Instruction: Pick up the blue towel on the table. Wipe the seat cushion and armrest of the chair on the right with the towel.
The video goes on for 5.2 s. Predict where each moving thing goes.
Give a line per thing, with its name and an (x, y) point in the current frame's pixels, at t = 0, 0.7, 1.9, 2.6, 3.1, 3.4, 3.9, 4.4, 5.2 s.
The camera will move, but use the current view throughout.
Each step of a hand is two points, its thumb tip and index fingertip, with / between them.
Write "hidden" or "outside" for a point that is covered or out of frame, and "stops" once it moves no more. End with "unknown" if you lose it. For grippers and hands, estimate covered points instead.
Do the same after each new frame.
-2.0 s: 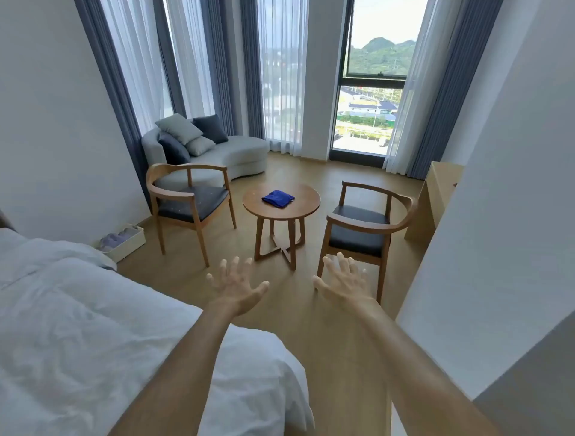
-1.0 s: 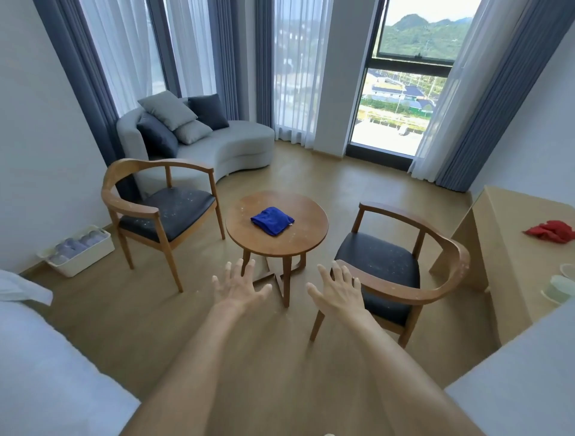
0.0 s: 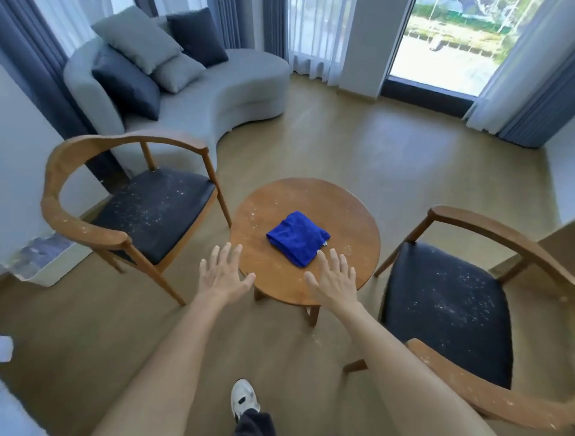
blue towel: (297, 238) (297, 238) (295, 236) (294, 237) (298, 233) (296, 228) (296, 235) (375, 257) (486, 305)
left hand: (252, 270)/(237, 241) (291, 220)/(291, 202) (291, 210)/(300, 210) (288, 210)/(298, 210) (272, 225)/(281, 225) (277, 216)/(282, 222) (268, 217)/(276, 213) (344, 237)/(350, 225) (434, 275)/(432, 260)
right hand: (307, 270)/(320, 249) (310, 227)/(323, 220) (316, 233)/(316, 227) (315, 234)/(313, 229) (298, 247)/(303, 240) (293, 235)/(295, 221) (292, 244)/(291, 231) (372, 271)/(376, 252) (500, 329)/(493, 302)

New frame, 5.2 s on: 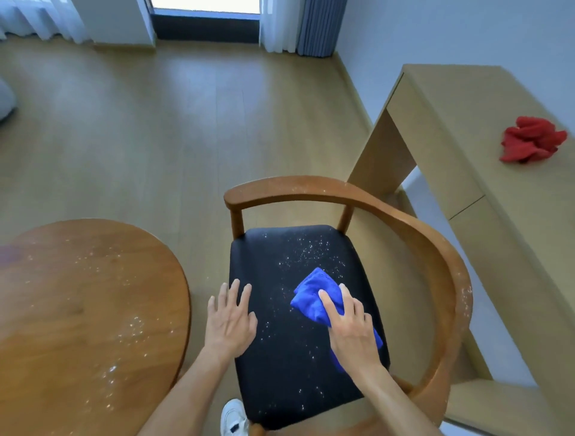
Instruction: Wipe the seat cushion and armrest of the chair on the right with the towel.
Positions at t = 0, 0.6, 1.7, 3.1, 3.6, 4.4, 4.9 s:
blue towel: (325, 307) (284, 260) (363, 263) (250, 304) (359, 300) (388, 329) (298, 318)
left hand: (252, 309)/(246, 281) (255, 282)/(244, 262) (253, 272)/(244, 282) (222, 299)/(229, 279) (247, 300)/(240, 276) (240, 303)/(246, 281) (240, 313)/(246, 288)
right hand: (346, 339)/(328, 305) (288, 271)/(287, 250) (367, 267)/(364, 250) (252, 315)/(240, 302) (363, 314)/(360, 295) (391, 320)/(399, 308) (295, 328)/(292, 313)

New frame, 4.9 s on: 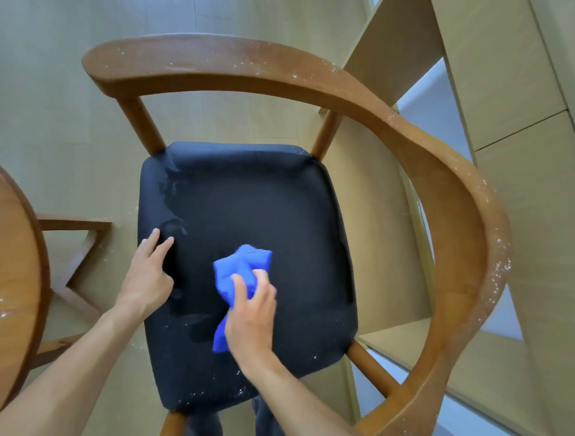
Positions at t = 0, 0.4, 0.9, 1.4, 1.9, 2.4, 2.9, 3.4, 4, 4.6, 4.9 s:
blue towel: (240, 283) (235, 307) (312, 284) (214, 283) (195, 372) (240, 390) (268, 385) (360, 304) (237, 280) (241, 272) (249, 280)
left hand: (152, 272)/(166, 235) (170, 298)/(184, 256) (167, 318)/(178, 274) (148, 313)/(169, 275) (155, 288)/(166, 269) (168, 295)/(169, 273) (175, 305)/(168, 276) (169, 308)/(168, 276) (169, 301)/(165, 272) (217, 289)/(232, 267) (220, 264)/(210, 237)
right hand: (235, 297)/(231, 276) (267, 323)/(243, 311) (313, 285)/(322, 262) (238, 292)/(208, 277) (191, 368)/(179, 380) (256, 392)/(243, 409) (281, 396)/(273, 411) (366, 304)/(348, 314) (231, 272)/(238, 251) (232, 271)/(252, 249) (276, 259)/(264, 256)

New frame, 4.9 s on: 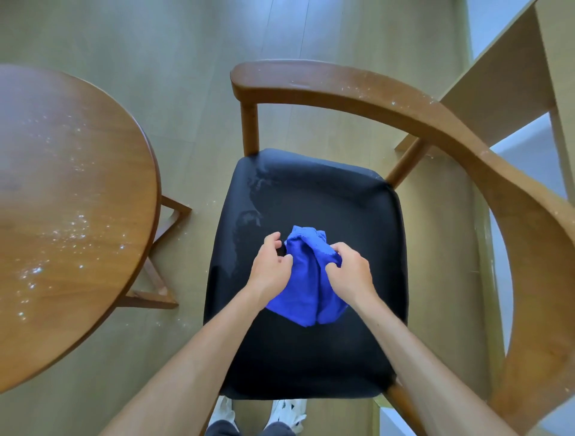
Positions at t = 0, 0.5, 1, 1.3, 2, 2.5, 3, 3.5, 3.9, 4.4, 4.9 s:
blue towel: (306, 279) (302, 278) (301, 240) (314, 208) (312, 259) (302, 263) (309, 239) (241, 280) (249, 185) (304, 166) (358, 180)
left hand: (284, 257)/(281, 232) (298, 250)/(293, 245) (265, 220)/(267, 213) (262, 204)/(263, 195) (283, 265)/(287, 237) (307, 290)/(316, 259) (310, 251)/(324, 229) (246, 287)/(248, 261) (255, 177)/(251, 164) (316, 166)/(310, 151) (370, 181)/(372, 171)
right hand: (336, 266)/(325, 261) (329, 269)/(311, 271) (341, 246)/(345, 239) (360, 216)/(353, 207) (349, 247)/(347, 233) (346, 273)/(348, 253) (347, 275)/(351, 251) (346, 273)/(350, 250) (345, 274)/(351, 249) (343, 277)/(349, 249) (342, 277)/(349, 248)

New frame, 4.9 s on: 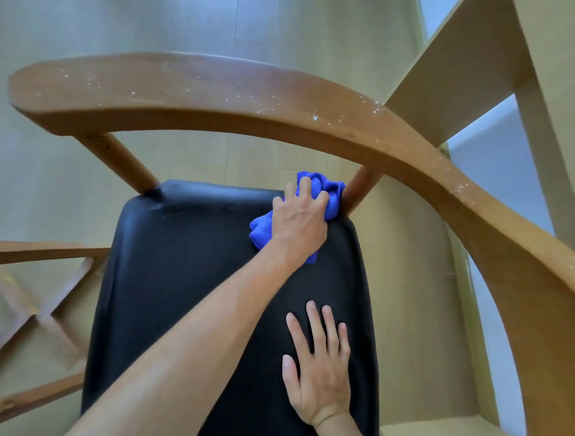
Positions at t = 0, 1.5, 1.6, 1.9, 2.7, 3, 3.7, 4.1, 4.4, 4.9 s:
blue towel: (298, 212) (134, 256) (168, 266) (258, 292) (134, 250) (115, 356) (228, 338) (228, 328) (218, 362) (376, 335)
left hand: (313, 213)/(315, 199) (134, 253)/(131, 232) (183, 270)/(179, 247) (282, 325)/(277, 289) (128, 247)/(131, 219) (115, 357)/(116, 321) (232, 327)/(226, 288) (146, 355)/(152, 306) stops
right hand: (287, 356)/(293, 312) (289, 350)/(294, 311) (290, 350)/(294, 311) (290, 351)/(297, 313) (291, 349)/(296, 312) (290, 351)/(295, 312) (290, 349)/(294, 314) (176, 327)/(206, 283) (209, 386)/(194, 368) (383, 321)/(382, 295)

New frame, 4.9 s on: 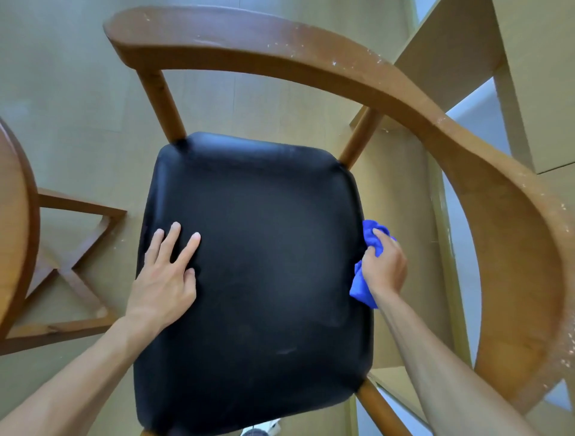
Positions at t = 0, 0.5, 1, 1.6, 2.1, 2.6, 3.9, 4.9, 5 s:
blue towel: (372, 261) (221, 303) (264, 270) (190, 337) (302, 257) (242, 419) (309, 227) (296, 427) outside
left hand: (189, 267)/(192, 230) (168, 261)/(185, 229) (168, 260)/(187, 228) (157, 269)/(189, 229) (157, 269)/(188, 230) (154, 270)/(188, 230) (158, 264)/(184, 234) (188, 393)/(180, 334) outside/(172, 362)
right hand: (379, 248)/(377, 229) (207, 332)/(190, 315) (254, 285)/(255, 245) (200, 359)/(180, 340) (306, 276)/(300, 250) (252, 417)/(253, 432) (315, 249)/(307, 220) outside/(279, 387) outside/(326, 415)

